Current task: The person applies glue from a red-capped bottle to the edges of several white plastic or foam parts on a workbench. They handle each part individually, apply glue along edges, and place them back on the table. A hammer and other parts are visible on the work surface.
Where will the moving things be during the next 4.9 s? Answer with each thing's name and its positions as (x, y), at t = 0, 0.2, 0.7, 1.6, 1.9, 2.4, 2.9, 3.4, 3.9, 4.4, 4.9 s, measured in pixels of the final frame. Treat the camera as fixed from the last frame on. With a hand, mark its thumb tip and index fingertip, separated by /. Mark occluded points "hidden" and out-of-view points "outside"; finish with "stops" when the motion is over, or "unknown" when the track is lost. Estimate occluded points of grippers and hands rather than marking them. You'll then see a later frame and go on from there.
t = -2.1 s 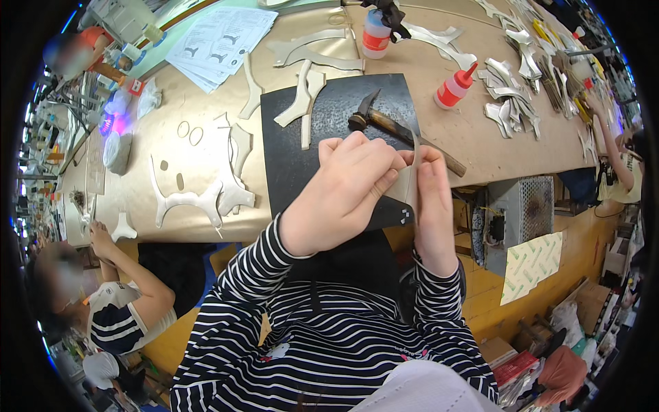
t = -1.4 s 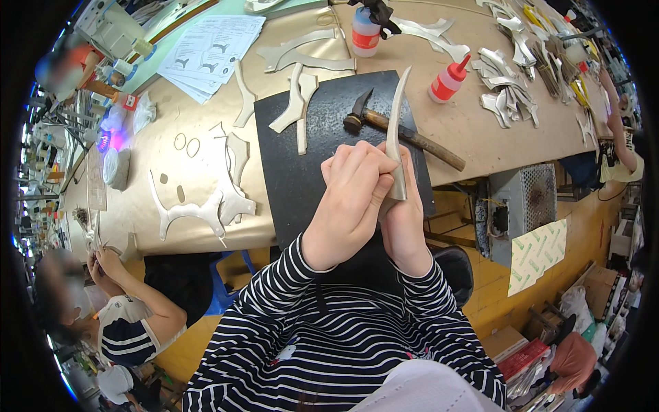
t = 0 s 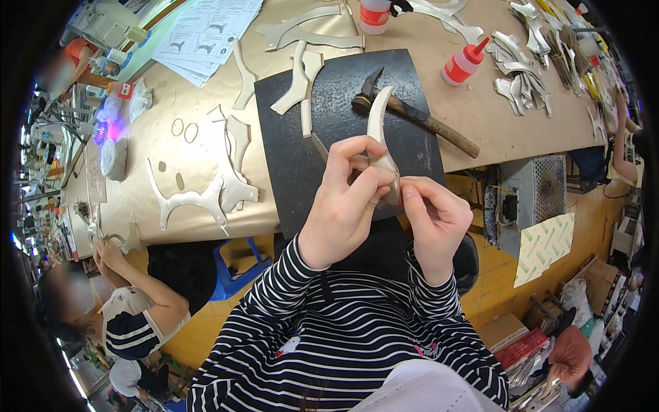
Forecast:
joined beige curved part: (387, 168) (388, 167) (389, 166) (382, 167) (378, 166) (379, 170) (377, 170) (492, 151) outside outside outside
left hand: (380, 187)/(387, 179) (379, 185)/(386, 177) (380, 183)/(386, 175) (374, 171)/(378, 166) (368, 166)/(371, 164) (372, 173)/(371, 168) (369, 174)/(370, 171) (365, 161)/(363, 133) (359, 168)/(359, 165) (363, 168)/(362, 166) (370, 158)/(369, 157)
right hand: (405, 188)/(398, 183) (404, 190)/(397, 184) (403, 189)/(397, 181) (392, 196)/(392, 176) (394, 190)/(401, 184) (391, 186)/(399, 181) (390, 187)/(399, 182) (515, 151)/(522, 138) outside outside unknown

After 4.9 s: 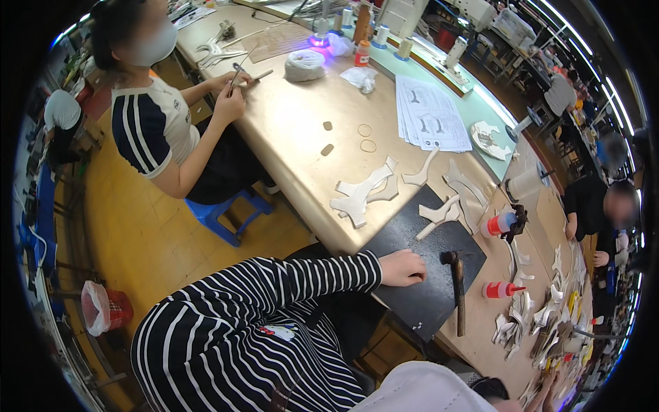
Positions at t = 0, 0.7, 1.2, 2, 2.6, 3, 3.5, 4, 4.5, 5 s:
red-capped glue bottle: (498, 290) (498, 290) (498, 290) (498, 290) (508, 300) (508, 339) (509, 365) (474, 329) (483, 351) (474, 337)
slender beige Y-shaped part: (422, 174) (422, 174) (422, 174) (422, 174) (422, 174) (422, 174) (422, 174) (422, 174) (428, 191) (431, 267)
white branched curved part: (357, 196) (357, 196) (357, 196) (357, 196) (357, 196) (360, 200) (347, 194) (339, 183) stops
left hand: (419, 281)/(419, 280) (419, 276)/(420, 274) (414, 277)/(415, 275) (396, 234)/(402, 228) (344, 194)/(346, 188) (369, 195)/(365, 172) (355, 190)/(355, 171) (414, 176)/(415, 165) (417, 210)/(418, 207) (416, 282)/(420, 275)

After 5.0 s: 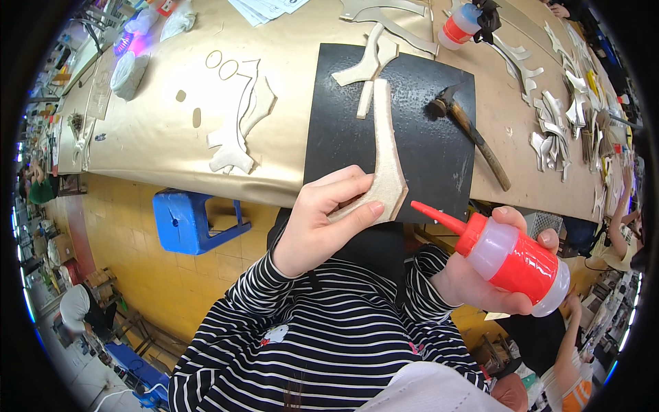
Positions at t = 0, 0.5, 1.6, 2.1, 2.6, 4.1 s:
red-capped glue bottle: (510, 263) (501, 261) (480, 257) (478, 257) (476, 260) (468, 268)
left hand: (380, 210)/(384, 189) (382, 210)/(382, 192) (380, 196)/(379, 177) (377, 192)/(377, 172) stops
right hand: (522, 330)/(546, 234) (505, 318)/(546, 245) (463, 328)/(508, 234) (458, 332)/(503, 239) (447, 333)/(495, 236) (421, 328)/(495, 260)

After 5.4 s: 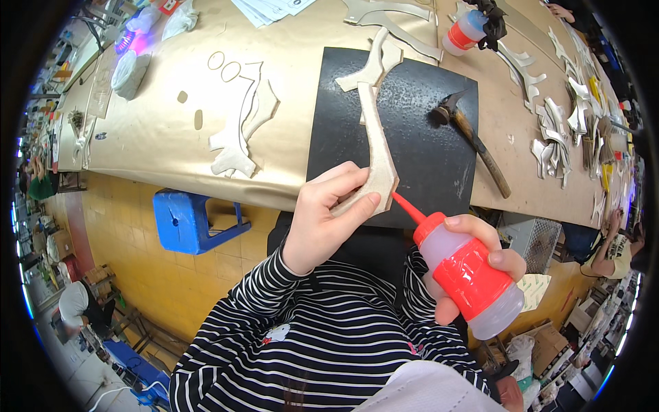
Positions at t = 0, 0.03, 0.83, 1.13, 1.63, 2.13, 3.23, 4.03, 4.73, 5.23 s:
red-capped glue bottle: (466, 273) (467, 273) (468, 258) (509, 227) (511, 228) (508, 238) (495, 226) (460, 216) (455, 205) (502, 232)
slender beige Y-shaped part: (381, 168) (381, 168) (374, 152) (348, 145) (335, 155) stops
wide beige curved part: (266, 104) (266, 104) (266, 104) (266, 104) (266, 104) (266, 104) (260, 95) (272, 104) (410, 159) (381, 165)
white branched curved part: (233, 144) (233, 144) (233, 144) (233, 144) (223, 140) (234, 126) (245, 148) stops
left hand: (375, 198)/(378, 181) (375, 198)/(377, 180) (372, 184)/(373, 168) (355, 177)/(351, 159) (264, 114)/(251, 103) (259, 121)/(252, 117) (254, 124)/(250, 114) (260, 119)/(260, 124) (261, 122)/(261, 101) (365, 186)/(366, 177)
right hand: (422, 321)/(493, 256) (423, 322)/(493, 258) (458, 329)/(493, 230) (548, 253)/(527, 197) (547, 250)/(525, 203) (544, 259)/(524, 208) (534, 237)/(514, 198) (506, 211)/(452, 167) (496, 197)/(438, 153) (530, 255)/(512, 195)

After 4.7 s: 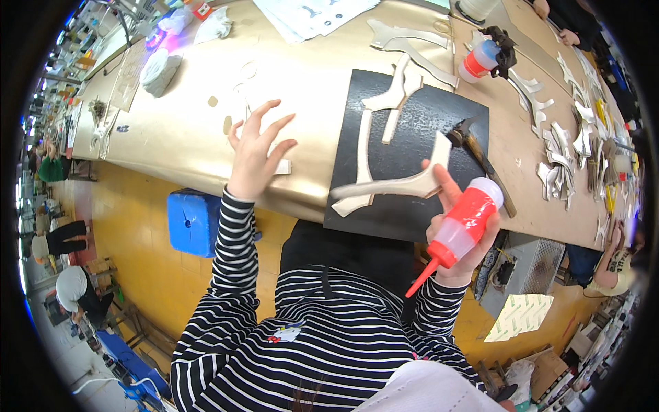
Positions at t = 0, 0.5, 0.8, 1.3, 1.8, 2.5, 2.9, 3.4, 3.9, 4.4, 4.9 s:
red-capped glue bottle: (465, 222) (507, 247) (500, 261) (487, 267) (481, 274) (471, 281) (462, 285) (458, 288) (465, 281) (474, 278) (475, 274)
wide beige curved part: (427, 179) (403, 183) (410, 191) (407, 189) (406, 187) (403, 185) stops
left hand: (292, 137)/(294, 117) (386, 202)/(387, 195) (390, 212)/(389, 204) (388, 212)/(389, 202) (388, 211)/(389, 202) (386, 210)/(388, 200) (384, 206)/(387, 199) (382, 205)/(387, 198) (384, 208)/(387, 202) stops
right hand: (502, 215)/(452, 175) (532, 266)/(517, 214) (506, 295)/(526, 236) (477, 314)/(512, 242) (464, 328)/(502, 252) (444, 327)/(489, 264) (423, 323)/(488, 285) (404, 330)/(477, 270) (420, 313)/(493, 259) (440, 316)/(500, 267) (445, 322)/(499, 256)

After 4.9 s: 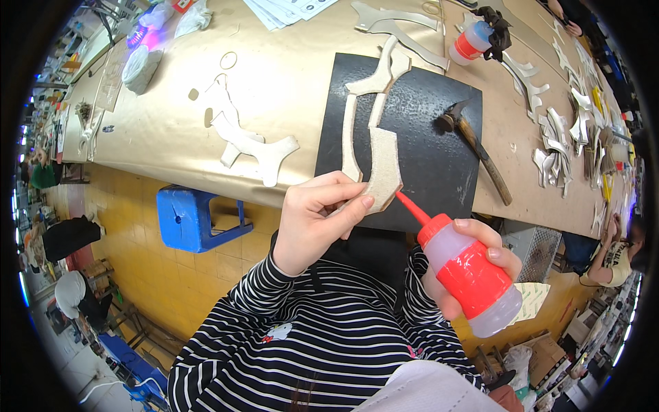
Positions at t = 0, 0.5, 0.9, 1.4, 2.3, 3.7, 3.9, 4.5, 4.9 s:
red-capped glue bottle: (468, 273) (476, 270) (465, 271) (446, 213) (428, 225) (474, 183) (471, 176) stops
slender beige Y-shaped part: (349, 157) (349, 157) (349, 157) (349, 157) (349, 157) (349, 157) (349, 157) (384, 225) (482, 289)
wide beige curved part: (384, 176) (385, 176) (381, 173) (377, 164) (361, 150) (362, 144) (355, 148) (395, 204) (477, 279)
left hand: (367, 202)/(371, 191) (366, 203)/(371, 191) (365, 198)/(370, 191) (364, 185)/(362, 165) (349, 170)/(344, 154) (351, 156)/(340, 150) (349, 162)/(341, 160) (389, 221)/(403, 213) (413, 254)/(423, 210)
right hand: (435, 323)/(495, 254) (456, 330)/(496, 241) (436, 327)/(482, 248) (487, 195)/(438, 185) (479, 210)/(407, 170) (476, 179)/(445, 157) (472, 182)/(438, 159) (393, 227)/(380, 215) (448, 292)/(452, 286)

